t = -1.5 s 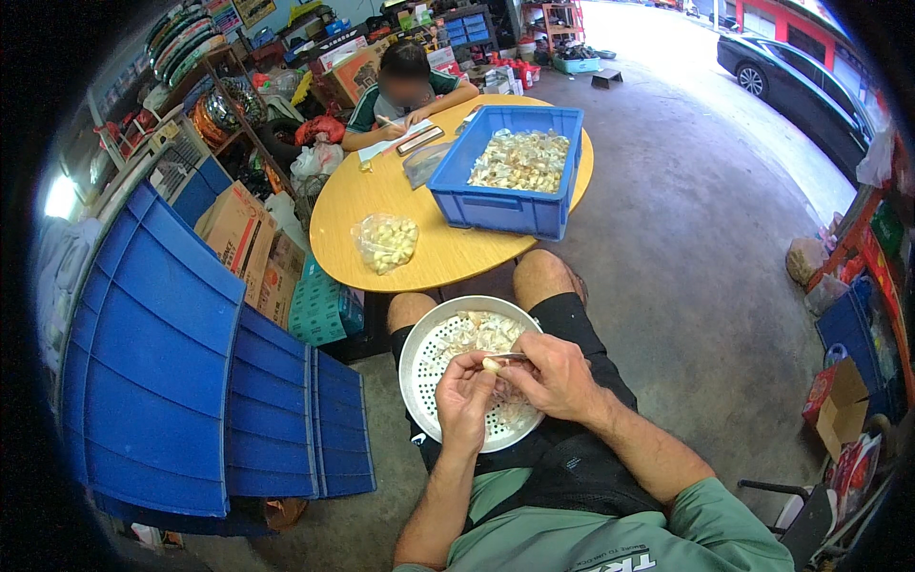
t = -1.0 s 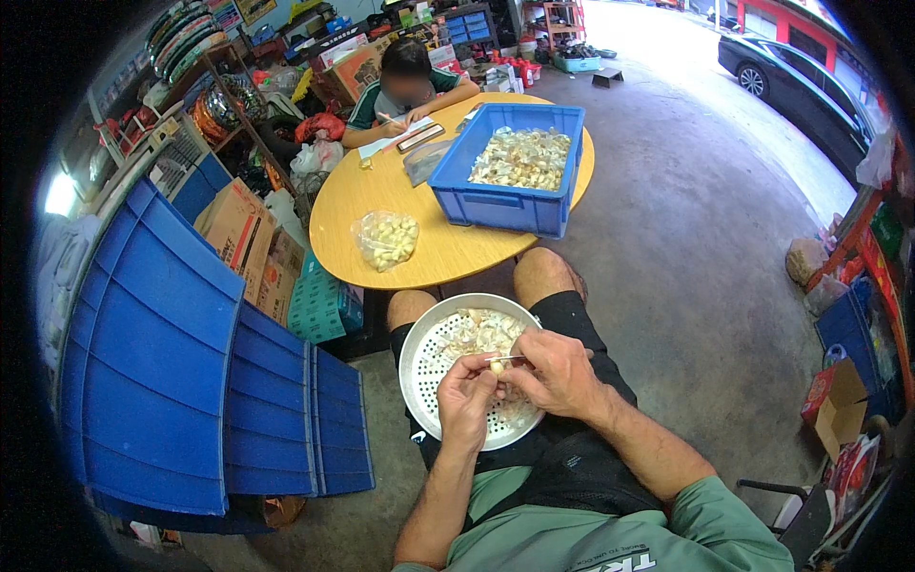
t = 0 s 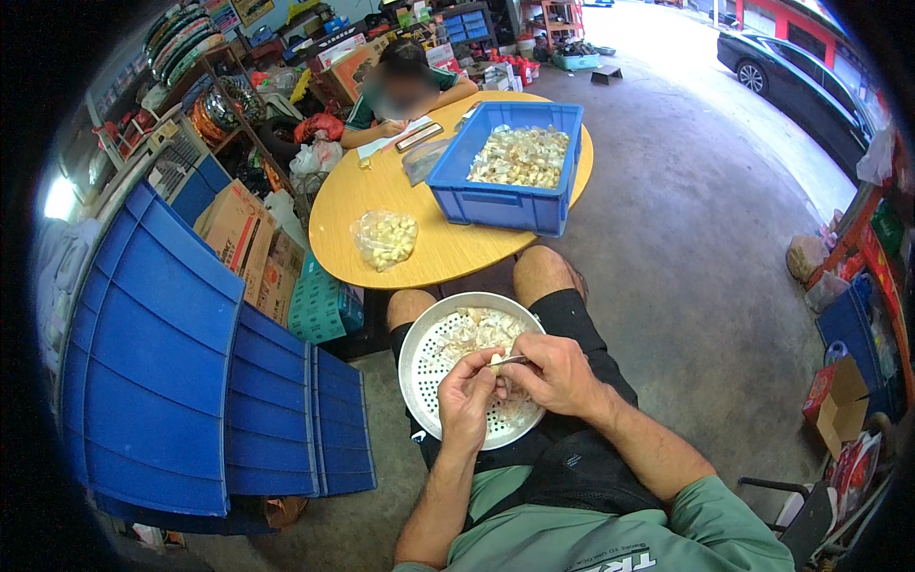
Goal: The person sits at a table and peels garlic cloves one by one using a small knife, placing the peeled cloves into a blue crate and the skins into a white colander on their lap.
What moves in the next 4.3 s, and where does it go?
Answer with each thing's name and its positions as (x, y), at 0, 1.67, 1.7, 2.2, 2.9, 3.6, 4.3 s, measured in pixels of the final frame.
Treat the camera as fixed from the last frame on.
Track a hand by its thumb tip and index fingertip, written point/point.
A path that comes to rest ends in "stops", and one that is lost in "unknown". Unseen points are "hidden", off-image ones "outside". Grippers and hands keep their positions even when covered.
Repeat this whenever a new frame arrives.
peeled garlic clove: (496, 360) (495, 366) (495, 366) (496, 363) (476, 359) (490, 364) (486, 362)
left hand: (491, 367)/(496, 350) (488, 365)/(496, 352) (488, 364)/(496, 352) (488, 366)/(496, 353) (465, 360)/(481, 341) (488, 370)/(485, 351) (487, 368)/(486, 351)

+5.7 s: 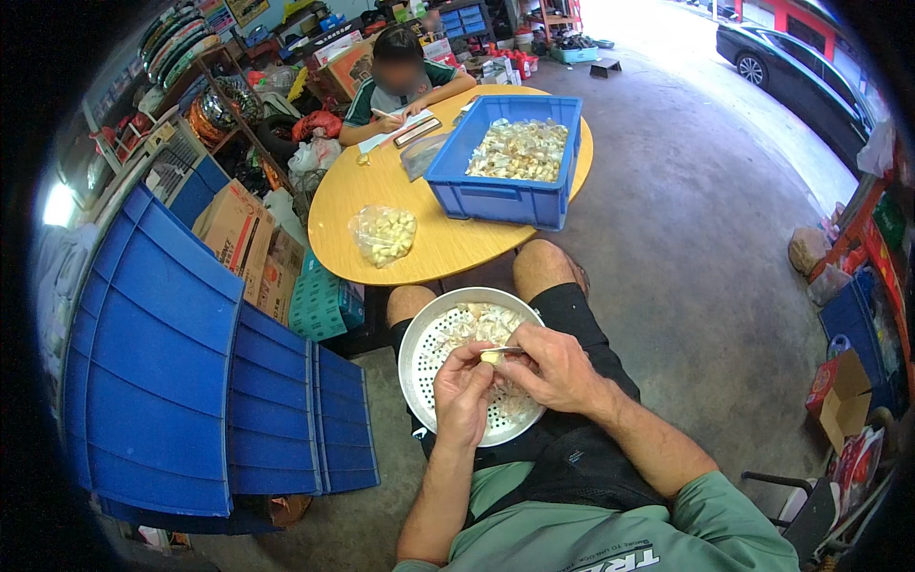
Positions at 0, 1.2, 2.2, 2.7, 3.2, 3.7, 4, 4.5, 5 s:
left hand: (488, 363)/(485, 343) (480, 362)/(492, 348) (476, 360)/(483, 348) (483, 361)/(489, 350) (472, 357)/(481, 339) (481, 361)/(496, 351) (481, 358)/(501, 350) (468, 356)/(485, 345) (478, 360)/(498, 351)

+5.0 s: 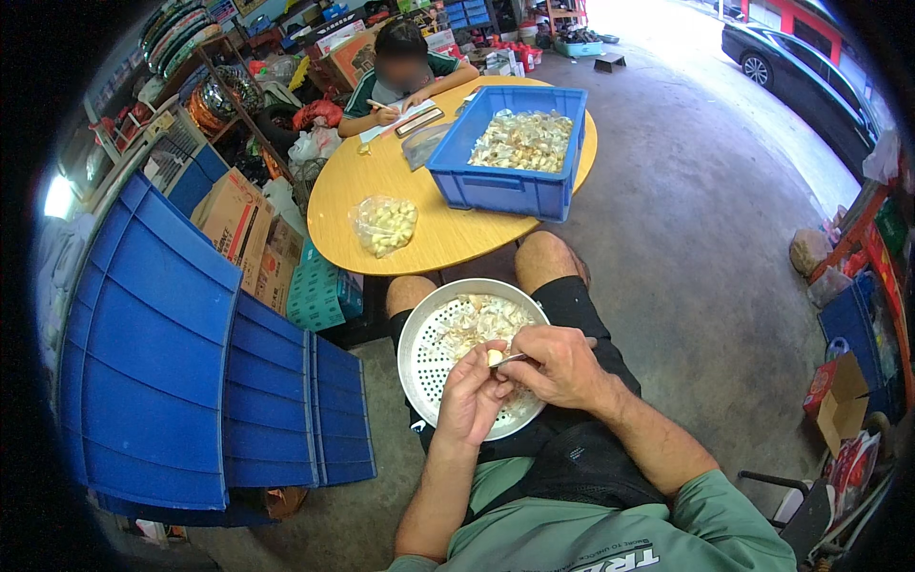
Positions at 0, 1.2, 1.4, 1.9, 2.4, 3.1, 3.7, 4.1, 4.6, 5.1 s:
small knife: (515, 357) (511, 345) (514, 346) (517, 349) (518, 352) (516, 350) (520, 349) (520, 351) (521, 333) (514, 347)
peeled garlic clove: (495, 356) (495, 352) (497, 353) (494, 354) (495, 354) (495, 358) (496, 357) (487, 352) (474, 346) (388, 255)
left hand: (479, 353)/(499, 344) (486, 355)/(495, 342) (490, 357)/(498, 342) (489, 358)/(496, 344) (492, 361)/(497, 345) (498, 366)/(492, 350) (498, 364)/(494, 351) (482, 359)/(486, 347) (460, 351)/(474, 337) (382, 252)/(396, 248)
right hand: (505, 371)/(523, 358) (506, 361)/(521, 349) (506, 363)/(525, 349) (505, 364)/(524, 352) (507, 365)/(523, 355) (510, 363)/(524, 353) (511, 363)/(528, 354) (511, 361)/(528, 356) (527, 349)/(522, 335) (521, 358)/(527, 351)

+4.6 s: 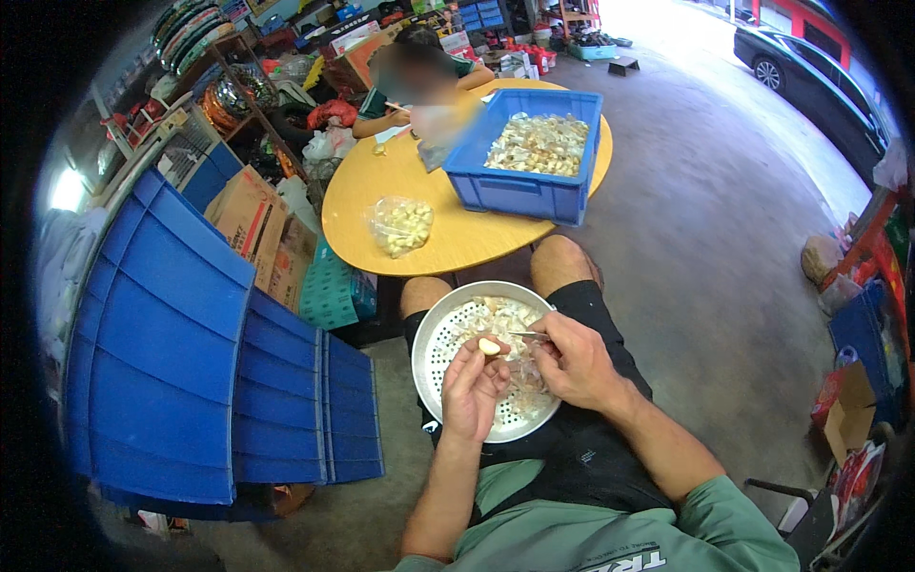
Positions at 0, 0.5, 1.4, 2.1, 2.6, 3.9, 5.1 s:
peeled garlic clove: (489, 346) (405, 254) hidden hidden hidden hidden hidden
left hand: (475, 351)/(489, 338) (398, 252)/(412, 248) (395, 216)/(396, 207) (403, 201)/(402, 200) (505, 175)/(507, 176) (531, 191)/(532, 195) (543, 198)/(545, 193)

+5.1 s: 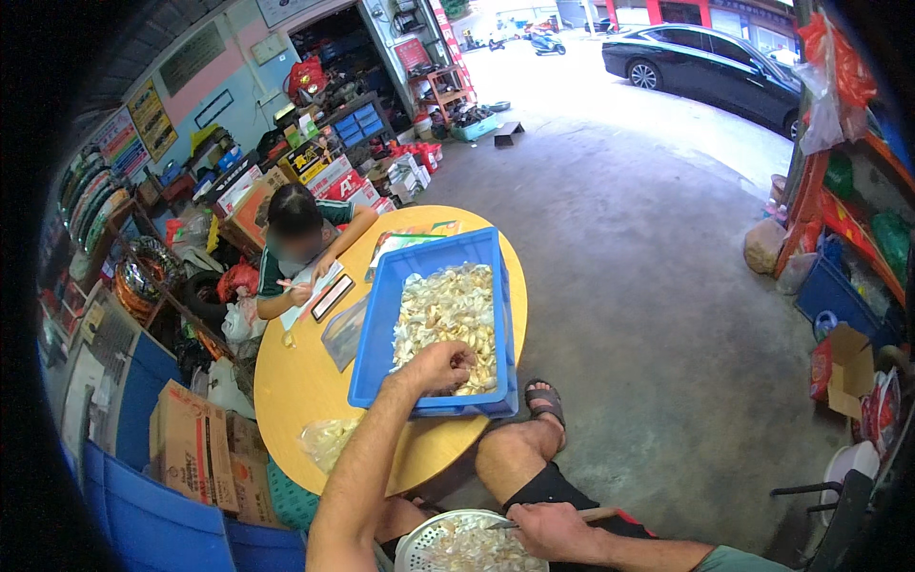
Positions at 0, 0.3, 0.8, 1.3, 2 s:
unpeeled garlic clove: hidden hidden (465, 354) (461, 347) (415, 364)
left hand: (468, 374)/(467, 365) (474, 397)/(471, 387) (466, 362)/(464, 354) (464, 355)/(465, 351) (405, 355)/(410, 352)

